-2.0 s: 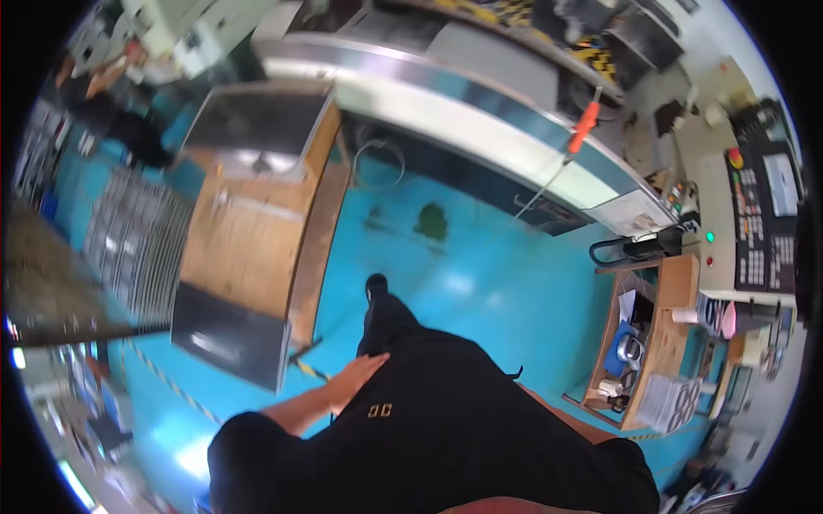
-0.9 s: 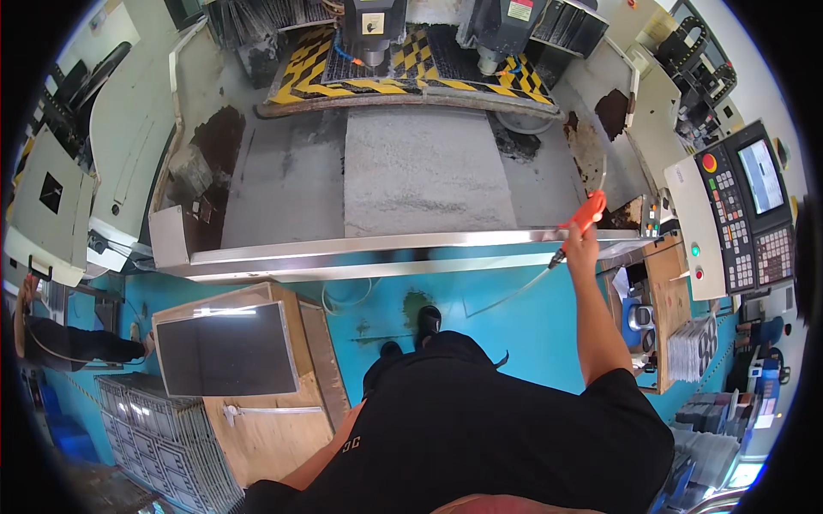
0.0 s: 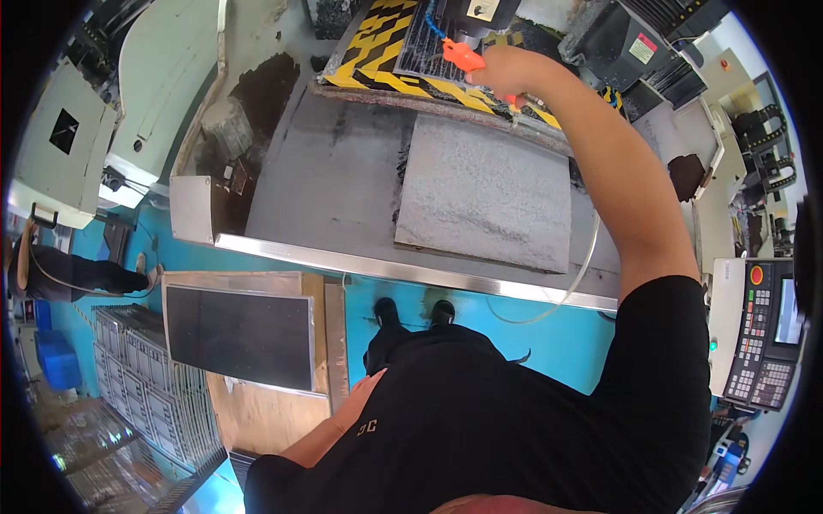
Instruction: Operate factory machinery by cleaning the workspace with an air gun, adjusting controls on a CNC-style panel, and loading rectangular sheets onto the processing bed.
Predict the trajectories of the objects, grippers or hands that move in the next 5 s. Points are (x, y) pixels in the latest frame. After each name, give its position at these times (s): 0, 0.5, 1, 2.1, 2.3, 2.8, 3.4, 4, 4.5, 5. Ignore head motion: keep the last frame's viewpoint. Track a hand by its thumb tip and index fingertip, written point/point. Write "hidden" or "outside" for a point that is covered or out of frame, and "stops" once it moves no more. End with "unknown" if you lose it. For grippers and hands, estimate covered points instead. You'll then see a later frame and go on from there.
orange air blow gun: (468, 59) (544, 85) (542, 111) (649, 214) (652, 219) (684, 254) (687, 244) stops
left hand: (383, 395)/(385, 370) (361, 379)/(367, 355) (357, 378)/(366, 354) (455, 423)/(460, 401) (467, 423)/(472, 400) (492, 411)/(492, 385) (506, 396)/(516, 363) (513, 392)/(526, 355) (509, 396)/(518, 362) (497, 386)/(498, 359)
right hand: (471, 79)/(500, 90) (546, 106)/(563, 111) (541, 136)/(563, 143) (642, 229)/(648, 234) (646, 235)/(651, 239) (672, 270)/(675, 257) (691, 275)/(705, 268) (679, 253)/(695, 234) (688, 247)/(704, 245) (686, 257)/(700, 249)

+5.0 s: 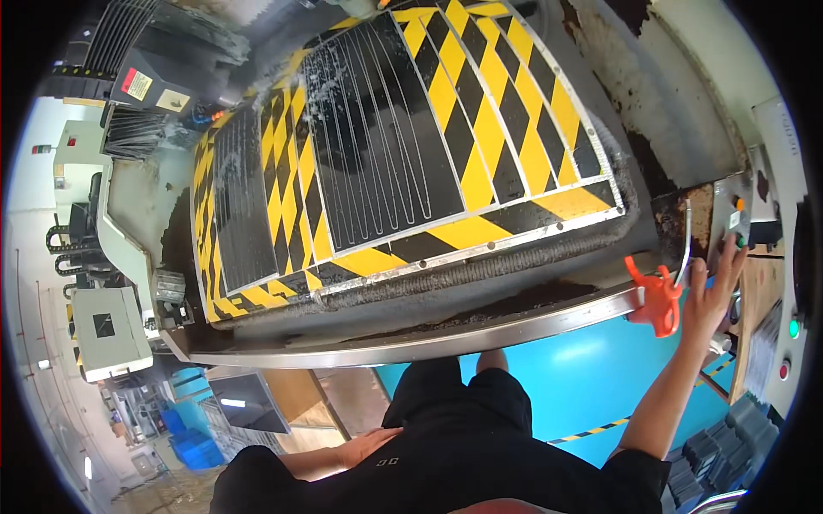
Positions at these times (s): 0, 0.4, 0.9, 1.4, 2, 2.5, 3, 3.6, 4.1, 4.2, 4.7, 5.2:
orange air blow gun: (658, 301) (658, 301) (658, 301) (658, 301) (658, 301) (658, 301) (658, 301) (435, 430) (381, 457) (349, 459) (430, 492) (538, 442)
left hand: (391, 460)/(401, 432) (392, 450)/(401, 421) (392, 440)/(399, 412) (393, 432)/(396, 403) (400, 421)/(402, 392) (398, 425)/(399, 400) (404, 449)/(401, 420) (383, 433)/(375, 415) (381, 465)/(379, 454) (360, 483)/(352, 453) (333, 438)/(331, 431) (382, 450)/(383, 445)

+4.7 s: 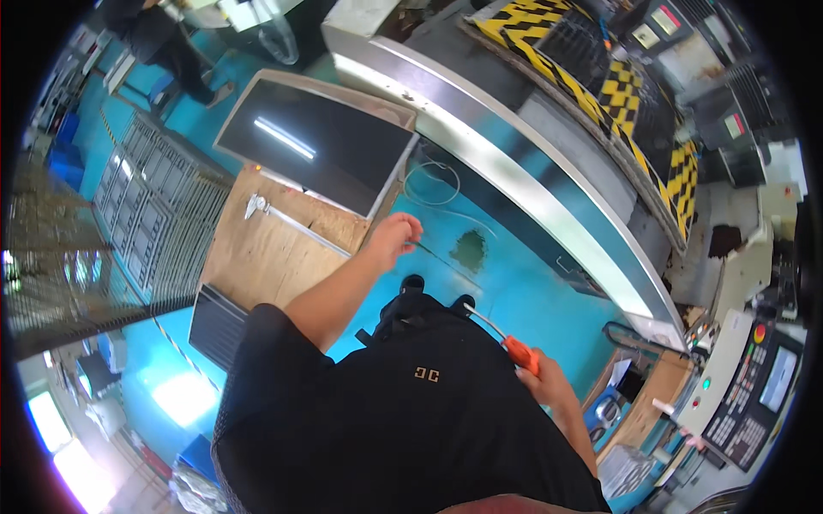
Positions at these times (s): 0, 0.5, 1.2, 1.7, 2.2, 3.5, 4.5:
orange air blow gun: (521, 355) (502, 400) (593, 367) (602, 408) (523, 412) (511, 382) (507, 384)
left hand: (412, 234)/(418, 226) (358, 308)/(358, 305) (384, 334)/(388, 328) (375, 362)/(376, 352) (375, 262)/(374, 260) (349, 195)/(347, 202) (326, 235)/(343, 229)
right hand: (517, 371)/(525, 356) (498, 395)/(499, 406) (588, 381)/(588, 380) (595, 408)/(585, 411) (516, 419)/(517, 426) (500, 384)/(501, 394) (498, 382)/(496, 390)

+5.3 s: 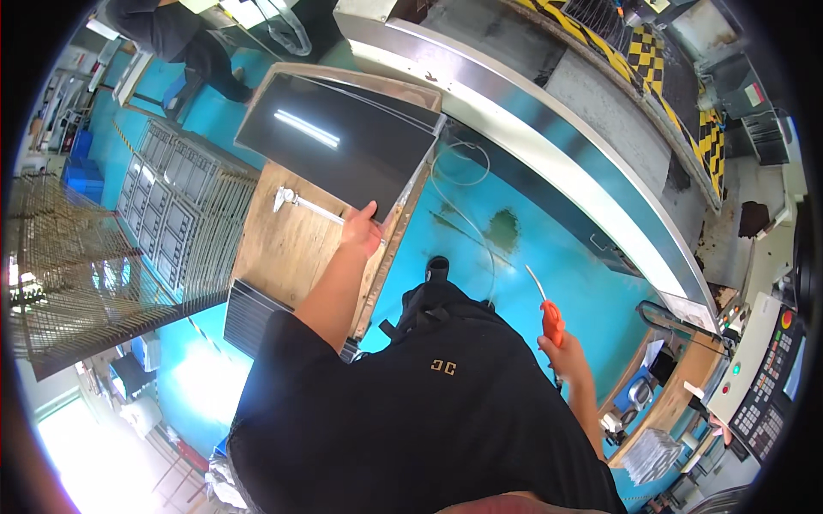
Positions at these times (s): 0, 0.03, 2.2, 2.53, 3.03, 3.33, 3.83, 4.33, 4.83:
orange air blow gun: (552, 323) (552, 324) (594, 340) (593, 354) (658, 364) (593, 353) (641, 62) (680, 98) (730, 229)
left hand: (373, 201)/(371, 195) (373, 200)/(370, 195) (590, 401)/(612, 363) (517, 369)/(518, 343) (529, 333)/(528, 311) (506, 225)/(509, 218) (408, 275)/(405, 276) (396, 287)/(399, 286) (396, 274)/(399, 272)
right hand: (542, 342)/(545, 346) (545, 344)/(549, 346) (586, 369)/(603, 349) (594, 376)/(597, 371) (649, 379)/(644, 378) (600, 378)/(613, 368) (667, 85)/(679, 81) (700, 118)/(708, 110) (733, 248)/(739, 248)

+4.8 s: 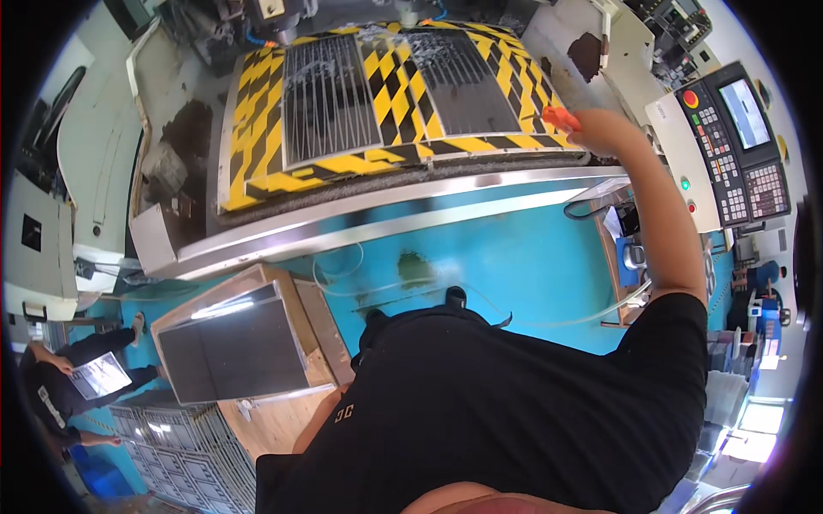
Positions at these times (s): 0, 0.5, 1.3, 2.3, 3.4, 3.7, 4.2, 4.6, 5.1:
orange air blow gun: (562, 120) (581, 151) (572, 168) (600, 127) (546, 130) (578, 137) (603, 165) stops
left hand: (361, 394)/(363, 389) (400, 355)/(397, 350) (416, 327)/(415, 326) (439, 336)/(428, 328) (453, 339)/(452, 316) (451, 335)/(445, 315) (413, 313)/(402, 312) (449, 250)/(449, 252) (471, 222)/(471, 225)
right hand: (575, 141)/(582, 130) (582, 158)/(587, 160) (613, 159)/(637, 154) (593, 137)/(592, 132) (538, 153)/(538, 146) (545, 151)/(545, 145) (626, 170)/(642, 167) (726, 181)/(737, 182) (773, 200)/(783, 201)

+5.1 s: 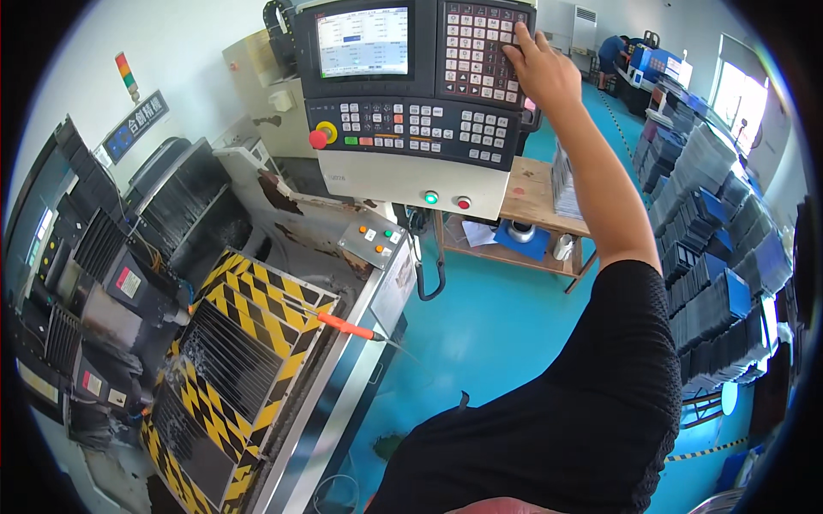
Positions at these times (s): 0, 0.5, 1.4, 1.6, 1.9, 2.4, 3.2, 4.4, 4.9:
orange air blow gun: (343, 325) (343, 325) (343, 325) (343, 325) (343, 325) (266, 470) (169, 436) (242, 406) (219, 375)
left hand: (354, 426)/(358, 425) (354, 428)/(360, 428) (382, 469)/(389, 469) (395, 504)/(399, 503) (402, 507)/(401, 505) outside outside outside outside
right hand: (511, 48)/(521, 24) (509, 56)/(521, 28) (523, 244)/(526, 233) (498, 401)/(498, 394) (409, 345)/(408, 319) (281, 457)/(277, 437) (178, 433)/(183, 424) (265, 422)/(268, 407) (228, 376)/(239, 368)

